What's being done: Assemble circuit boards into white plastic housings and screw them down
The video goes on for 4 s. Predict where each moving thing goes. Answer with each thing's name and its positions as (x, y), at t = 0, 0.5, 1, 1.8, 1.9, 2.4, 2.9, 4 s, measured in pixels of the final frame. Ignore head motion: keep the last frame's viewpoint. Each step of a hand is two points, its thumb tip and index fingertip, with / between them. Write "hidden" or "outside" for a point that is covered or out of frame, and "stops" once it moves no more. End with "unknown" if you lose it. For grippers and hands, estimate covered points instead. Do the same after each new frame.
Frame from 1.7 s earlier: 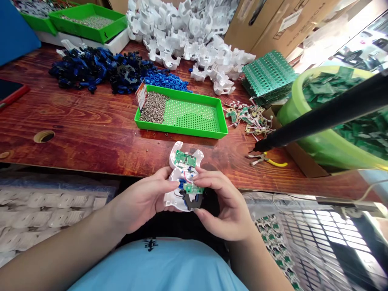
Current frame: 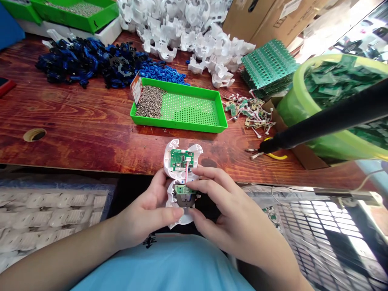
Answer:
white plastic housing with green circuit board: (182, 182) (175, 177) (179, 181) (171, 167) (173, 165) (174, 154) (179, 155) (178, 156)
small green circuit board on black bracket: (185, 195) (171, 187) (179, 191) (169, 175) (171, 173) (174, 162) (179, 162) (177, 164)
black electric screwdriver: (336, 116) (336, 116) (336, 116) (381, 98) (379, 93) outside (266, 9) (246, 49)
left hand: (184, 204)/(186, 166) (180, 182)/(181, 160) (181, 191)/(181, 167) (173, 181)/(180, 163) (176, 176)/(184, 158) (187, 163)/(186, 150) (186, 158)/(189, 152) (186, 159)/(185, 153)
right hand: (196, 209)/(186, 185) (187, 204)/(176, 183) (185, 194)/(181, 184) (322, 119)/outside (311, 106)/(336, 88) (258, 35)/(266, 34) (235, 28)/(233, 48) unknown

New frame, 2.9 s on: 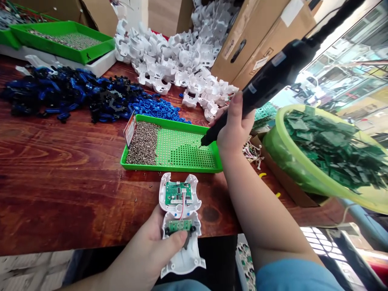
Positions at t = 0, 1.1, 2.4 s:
black electric screwdriver: (264, 85) hidden (306, 104)

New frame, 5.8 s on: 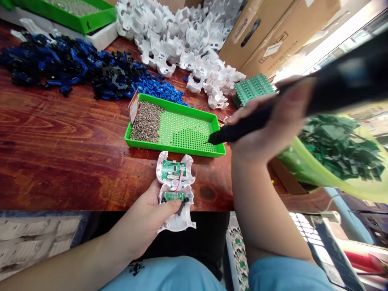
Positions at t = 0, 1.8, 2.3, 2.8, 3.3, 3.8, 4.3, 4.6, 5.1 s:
black electric screwdriver: (315, 94) hidden hidden (332, 107) (284, 68) (282, 69) (307, 82) hidden (262, 94)
left hand: (187, 195)/(184, 180) (186, 211)/(186, 178) (188, 207)/(186, 182) (187, 207)/(189, 185) (188, 202)/(191, 183) (188, 204)/(190, 184) (190, 207)/(190, 182) (191, 207)/(190, 178) (191, 210)/(188, 172)

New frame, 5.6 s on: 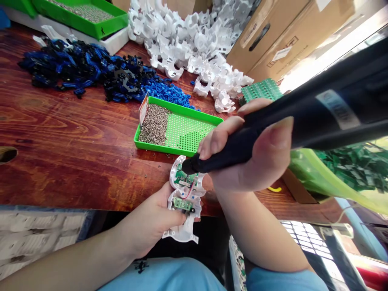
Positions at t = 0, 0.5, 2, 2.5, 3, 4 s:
white plastic housing with green circuit board: (184, 198) (185, 195) (180, 189) (180, 190) stops
small green circuit board on black bracket: (183, 205) (183, 201) (177, 199) (175, 199) (179, 199) (181, 198)
black electric screwdriver: (294, 116) (276, 58) hidden hidden (297, 121) (293, 75)
left hand: (198, 219)/(198, 184) (192, 217)/(199, 187) (194, 215)/(195, 184) (192, 216)/(197, 187) (191, 215)/(194, 193) (191, 212)/(196, 194)

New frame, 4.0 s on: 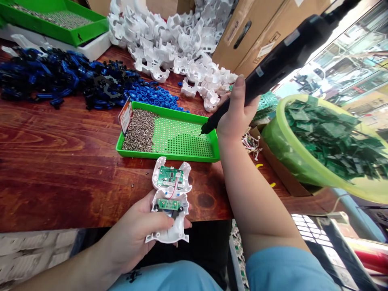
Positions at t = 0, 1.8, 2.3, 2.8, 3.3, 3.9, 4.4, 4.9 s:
white plastic housing with green circuit board: (170, 198) (169, 200) (169, 206) (186, 247) (207, 275) (200, 265) (198, 265) (209, 276)
small green circuit board on black bracket: (169, 206) (163, 210) (168, 217) (182, 266) outside hidden hidden hidden
black electric screwdriver: (270, 71) hidden hidden outside stops
left hand: (179, 221)/(185, 201) (184, 222)/(178, 174) (178, 234)/(180, 195) (193, 267)/(199, 235) outside/(217, 227) (205, 284)/(210, 239) (197, 289)/(211, 254) outside

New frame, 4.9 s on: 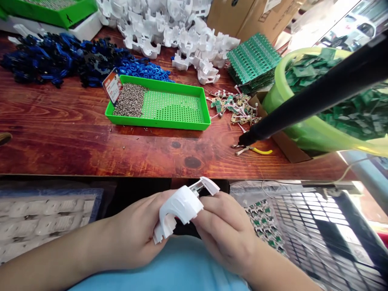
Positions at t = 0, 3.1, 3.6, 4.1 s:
right hand: (202, 217)/(184, 212) (207, 217)/(209, 218) (207, 218)/(209, 220) (268, 213)/(268, 215)

